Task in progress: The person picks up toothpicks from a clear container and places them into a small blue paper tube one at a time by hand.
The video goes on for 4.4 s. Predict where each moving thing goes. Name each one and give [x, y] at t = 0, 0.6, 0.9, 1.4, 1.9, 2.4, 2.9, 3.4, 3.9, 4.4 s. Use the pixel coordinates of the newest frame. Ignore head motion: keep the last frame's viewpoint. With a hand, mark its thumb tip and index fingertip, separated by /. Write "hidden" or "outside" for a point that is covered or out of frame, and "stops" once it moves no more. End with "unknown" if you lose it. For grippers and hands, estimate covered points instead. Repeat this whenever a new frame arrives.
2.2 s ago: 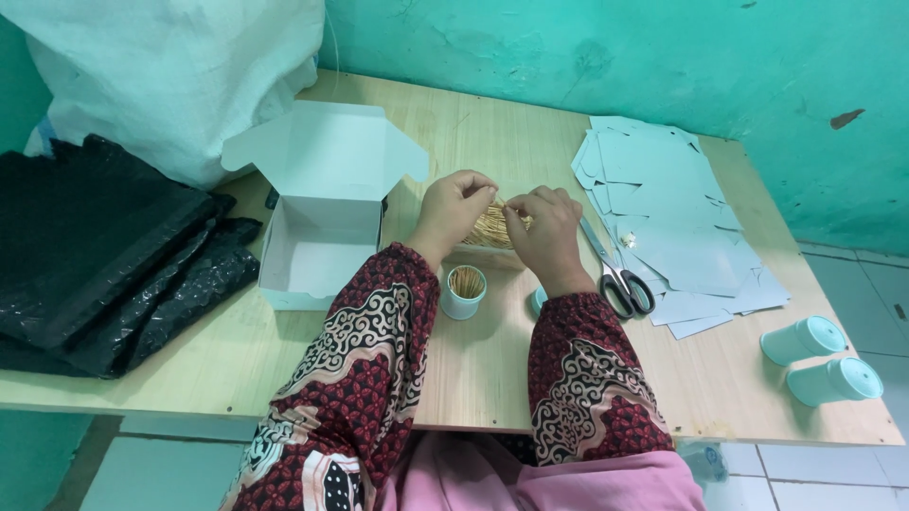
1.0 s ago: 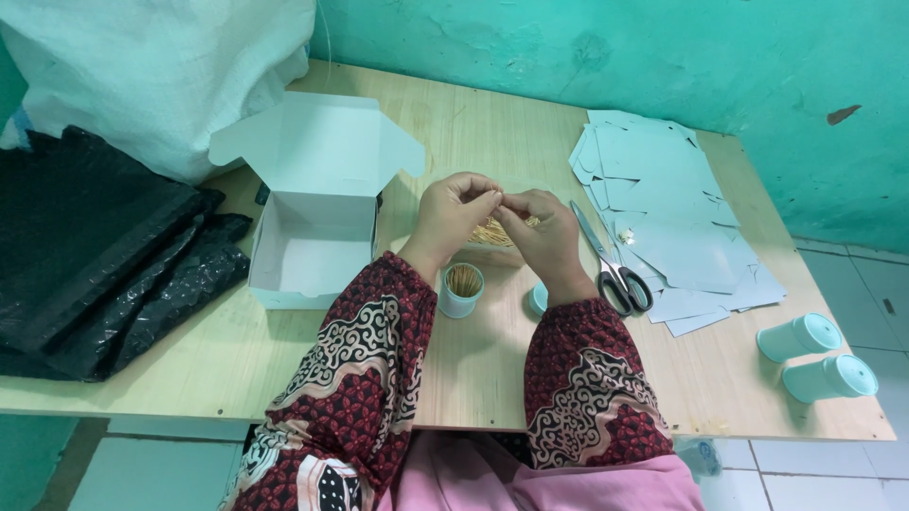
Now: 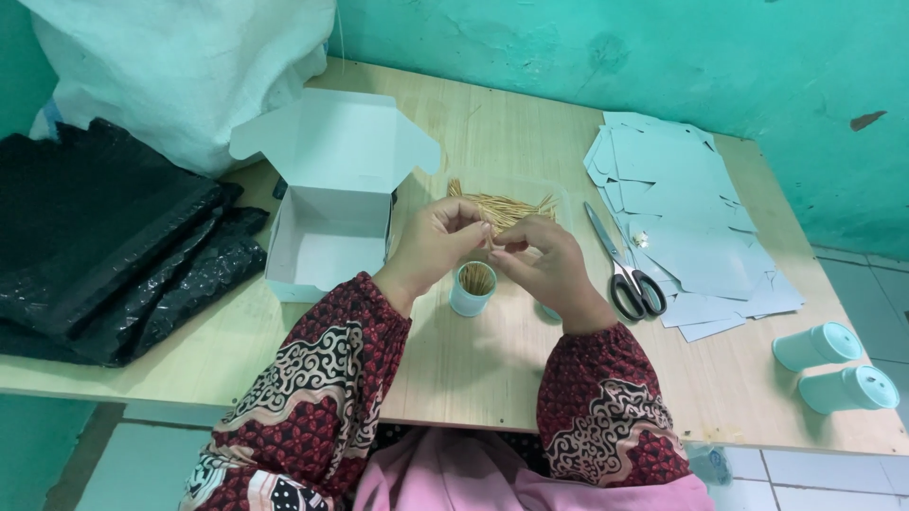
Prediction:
small bunch of wooden toothpicks: [490, 241] [484, 254] [484, 256] [488, 259] [480, 263] [475, 270] hidden hidden hidden hidden
left hand: [497, 227]/[499, 223] [492, 252]/[495, 245] [488, 252]/[496, 247] [489, 261]/[504, 256] [462, 260]/[479, 262] [455, 262]/[471, 266] [450, 254]/[469, 262] [453, 254]/[472, 266] [489, 194]/[496, 205] [486, 198]/[485, 208]
right hand: [490, 256]/[493, 240] [474, 280]/[481, 211] [475, 281]/[478, 214] [491, 249]/[492, 239] [488, 253]/[489, 249] [481, 265]/[479, 261] [495, 257]/[480, 262] [516, 244]/[494, 251] [509, 215]/[511, 212] [513, 219]/[515, 216]

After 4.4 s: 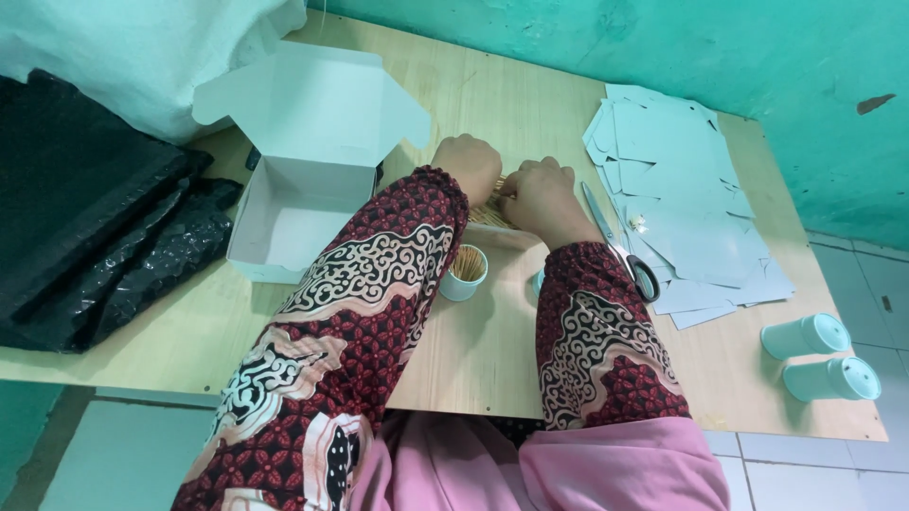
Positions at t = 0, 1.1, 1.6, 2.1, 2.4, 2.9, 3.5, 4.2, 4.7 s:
small bunch of wooden toothpicks: hidden [507, 184] [511, 185] [492, 174] [491, 174] [504, 211] [497, 214] [483, 218] [481, 239]
left hand: [476, 176]/[474, 186] [498, 186]/[504, 187] [501, 192]/[506, 193] [495, 177]/[501, 172] [493, 178]/[498, 171] [512, 214]/[515, 207] [502, 213]/[507, 207] [499, 219]/[495, 218] [485, 238]/[494, 232]
right hand: [503, 199]/[505, 196] [540, 187]/[540, 168] [526, 189]/[524, 174] [505, 199]/[504, 192] [502, 205]/[530, 159] [474, 245]/[535, 157] [476, 247]/[516, 165] [473, 246]/[486, 188] [485, 229]/[485, 215]

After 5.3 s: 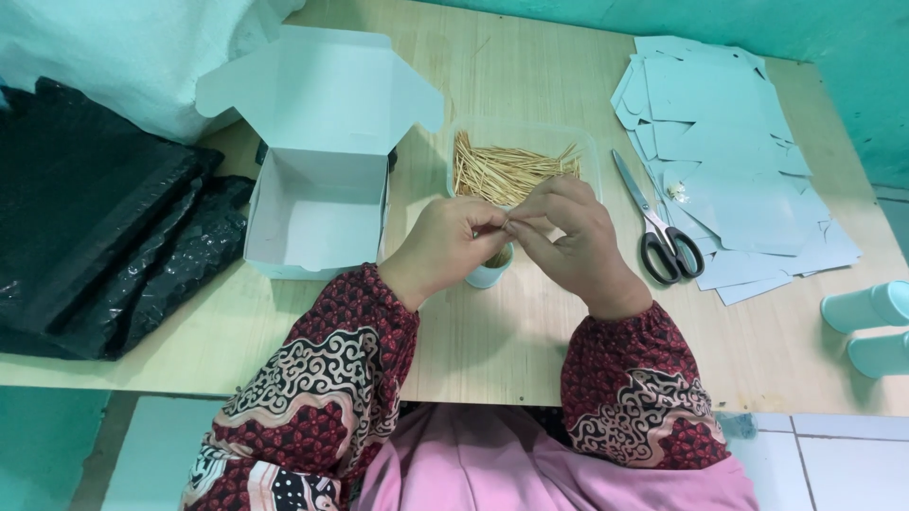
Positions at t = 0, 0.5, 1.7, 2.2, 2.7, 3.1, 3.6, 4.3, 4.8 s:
left hand: [506, 236]/[513, 233] [489, 237]/[497, 245] [470, 234]/[489, 232] [469, 234]/[481, 236] [469, 233]/[487, 240] [466, 237]/[481, 245] stops
right hand: [509, 220]/[509, 214] [508, 228]/[507, 225] [519, 230]/[505, 229] [528, 234]/[508, 235] [526, 232]/[500, 232] [528, 231]/[507, 238] [524, 235]/[501, 239] [510, 237]/[508, 236] [525, 230]/[502, 237]

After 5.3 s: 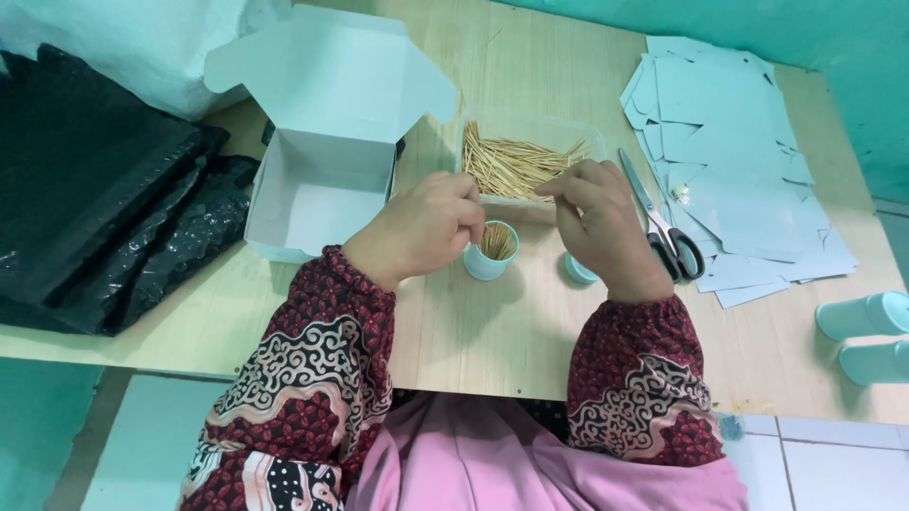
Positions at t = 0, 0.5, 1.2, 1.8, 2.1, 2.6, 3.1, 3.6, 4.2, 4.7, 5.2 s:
small bunch of wooden toothpicks: hidden hidden hidden hidden [555, 160] [559, 139] [557, 101] [558, 130] [500, 216] [513, 224] [511, 226]
left hand: [466, 223]/[473, 238] [518, 154]/[521, 162] [518, 161]/[516, 164] [521, 153]/[524, 161] [546, 157]/[541, 162] [551, 145]/[555, 143] [562, 107]/[566, 107] [563, 131]/[566, 134] [512, 204]/[506, 197] [520, 221]/[520, 211] [519, 223]/[519, 212]
right hand: [564, 194]/[537, 193] [547, 162]/[544, 158] [548, 173]/[550, 167] [548, 169]/[548, 165] [564, 165]/[565, 164] [538, 181]/[589, 119] [544, 174]/[592, 123] [544, 169]/[553, 168] [486, 245]/[534, 153] [489, 245]/[514, 167] [488, 247]/[508, 179]

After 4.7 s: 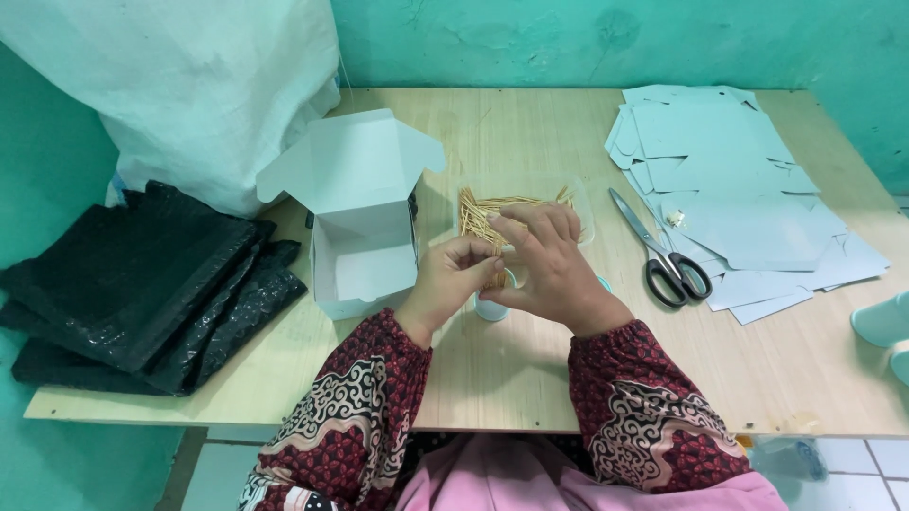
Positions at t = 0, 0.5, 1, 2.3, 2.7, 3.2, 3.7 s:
left hand: [505, 263]/[504, 254] [504, 264]/[503, 255] [504, 264]/[503, 254] [478, 272]/[498, 273] [473, 269]/[497, 269] [480, 272]/[502, 273] [478, 260]/[502, 258]
right hand: [482, 287]/[485, 218] [482, 288]/[483, 228] [494, 262]/[492, 234] [503, 273]/[502, 266] [501, 278]/[506, 272] [524, 269]/[517, 271] [541, 245]/[530, 245]

